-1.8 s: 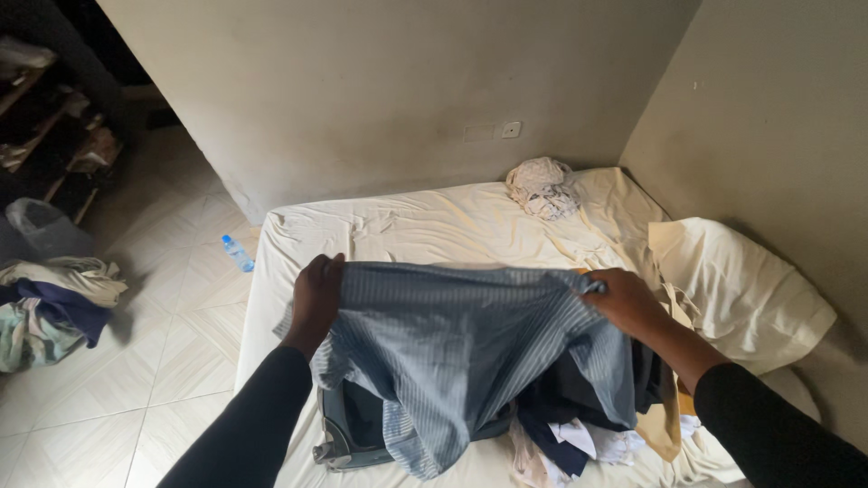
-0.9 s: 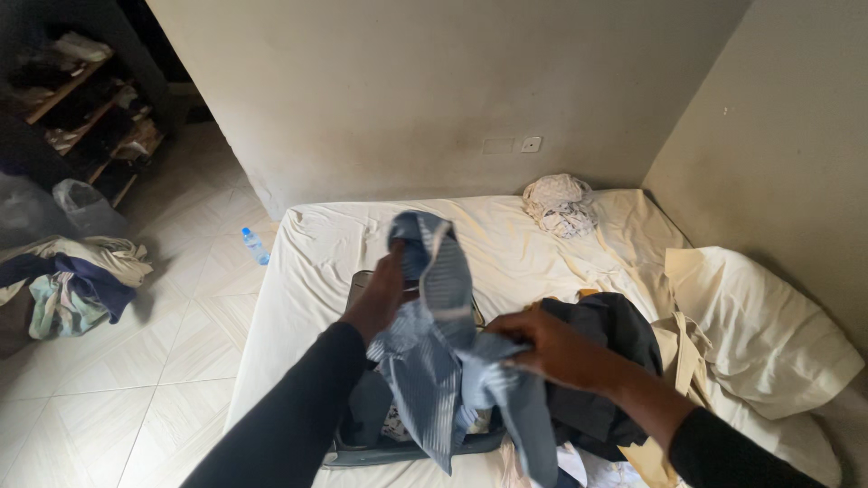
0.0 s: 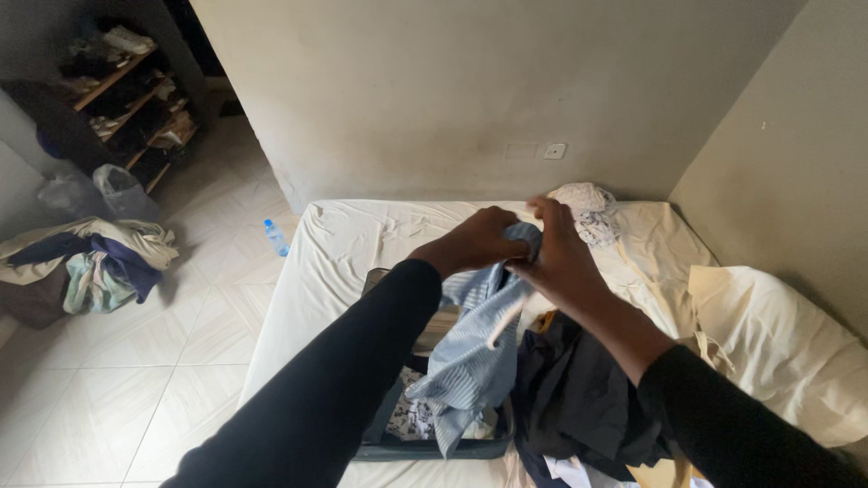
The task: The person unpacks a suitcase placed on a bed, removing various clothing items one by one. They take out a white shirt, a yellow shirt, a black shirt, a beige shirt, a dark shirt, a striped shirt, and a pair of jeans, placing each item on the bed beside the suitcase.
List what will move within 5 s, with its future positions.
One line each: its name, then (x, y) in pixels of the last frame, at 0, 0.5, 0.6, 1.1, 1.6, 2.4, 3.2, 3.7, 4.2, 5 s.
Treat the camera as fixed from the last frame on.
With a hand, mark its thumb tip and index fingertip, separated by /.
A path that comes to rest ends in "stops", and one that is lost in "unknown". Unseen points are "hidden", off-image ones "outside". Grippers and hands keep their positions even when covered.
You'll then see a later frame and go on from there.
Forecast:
blue striped shirt: (475, 339) (500, 322) (496, 322) (493, 315) (569, 318) (573, 371) (632, 421) (656, 388) stops
left hand: (524, 247)/(513, 242) (474, 307)/(473, 293) (447, 289)/(449, 282) (469, 210)/(481, 210) (575, 305)/(550, 243) (575, 288)/(604, 297) (524, 336)/(523, 337) (421, 379)/(424, 376) (367, 419)/(369, 417) (356, 414)/(351, 403)
right hand: (503, 262)/(533, 211) (564, 214)/(563, 211) (577, 219)/(573, 214) (544, 299)/(560, 255) (596, 264)/(590, 246) (612, 370)/(606, 365) (686, 362)/(695, 347) (586, 382)/(583, 374) (468, 388)/(465, 383) (380, 394)/(389, 395)

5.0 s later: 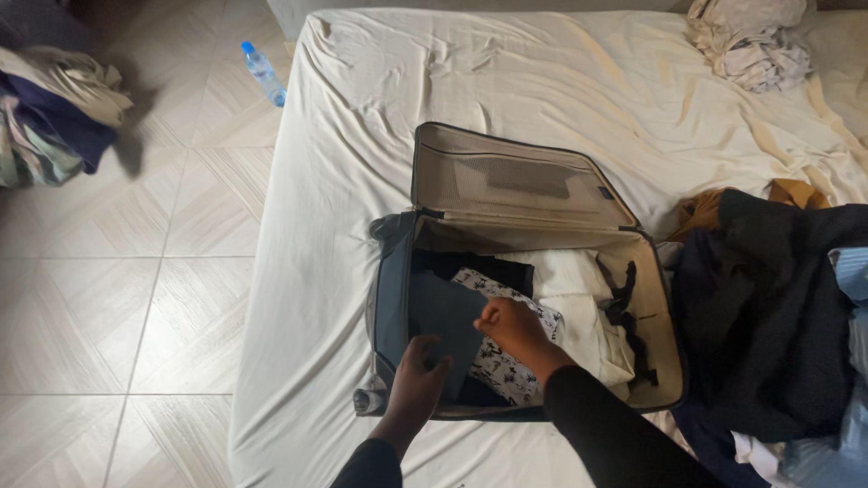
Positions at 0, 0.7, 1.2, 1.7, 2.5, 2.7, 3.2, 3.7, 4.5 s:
grey-blue button-up shirt: (441, 321) (437, 326) (478, 325) (533, 323) (607, 333) (626, 347) (655, 392) (657, 400) outside
left hand: (448, 359)/(436, 340) (442, 366)/(434, 350) (418, 341)/(417, 339) (464, 345)/(469, 301) (540, 286)/(545, 236) (527, 251)/(539, 231) (638, 184)/(588, 179) (558, 149)/(523, 161) (574, 284)/(531, 193)
right hand: (474, 325)/(484, 323) (443, 362)/(459, 313) (500, 376)/(514, 329) (671, 292)/(606, 292) (677, 286)/(636, 256) (742, 280)/(689, 220) (788, 334)/(742, 304) outside unknown

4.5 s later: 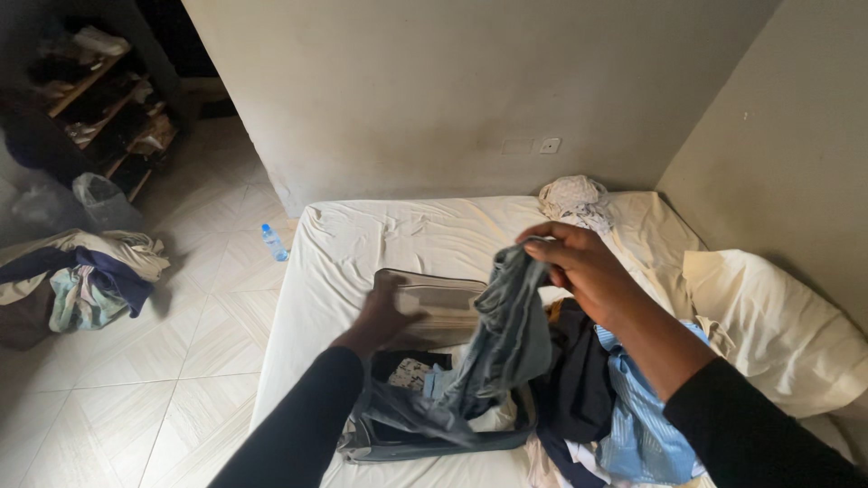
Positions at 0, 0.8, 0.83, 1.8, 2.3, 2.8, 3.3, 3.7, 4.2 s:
grey-blue button-up shirt: (495, 346) (516, 303) (516, 310) (508, 333) (467, 350) (483, 300) (450, 360) (445, 338) (433, 354)
left hand: (425, 319)/(409, 284) (455, 312)/(458, 306) (459, 302)/(460, 302) (426, 320)/(423, 295) (484, 261)/(486, 243) (424, 302)/(423, 274) (453, 280)/(455, 273) (449, 325)/(452, 296) (385, 291)/(380, 275)
right hand: (531, 247)/(523, 241) (578, 173)/(571, 173) (583, 179)/(579, 180) (520, 248)/(516, 244) (481, 277)/(479, 263) (531, 209)/(515, 207) (473, 315)/(461, 278) (472, 257)/(467, 253) (510, 277)/(510, 272)

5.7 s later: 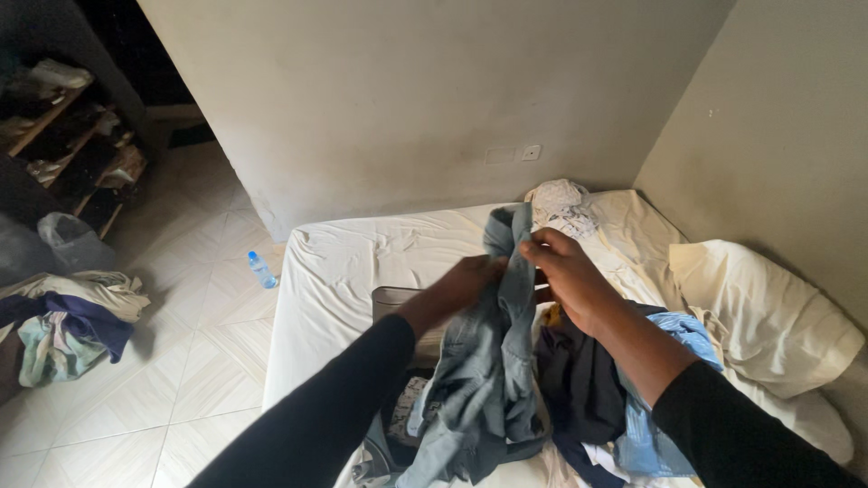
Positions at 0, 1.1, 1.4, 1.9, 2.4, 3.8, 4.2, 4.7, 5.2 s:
grey-blue button-up shirt: (486, 359) (592, 365) (637, 359) (658, 401) (654, 394) (679, 393) stops
white garment with black print: (408, 407) (408, 407) (408, 407) (408, 407) (408, 407) (408, 407) (408, 407) (439, 425) (419, 446)
left hand: (498, 272)/(499, 269) (679, 249)/(644, 240) (671, 303)/(639, 314) (712, 315)/(695, 321) (673, 320)/(658, 312) (439, 418)/(438, 415) (416, 445)/(413, 443) (413, 462)/(410, 454) (389, 456)/(390, 453)
right hand: (527, 247)/(523, 255) (651, 355)/(639, 328) (699, 299)/(687, 298) (742, 331)/(721, 319) (744, 328)/(752, 308) (531, 385)/(527, 383) (466, 443)/(464, 441) (455, 439)/(462, 441) (452, 423)/(446, 431)

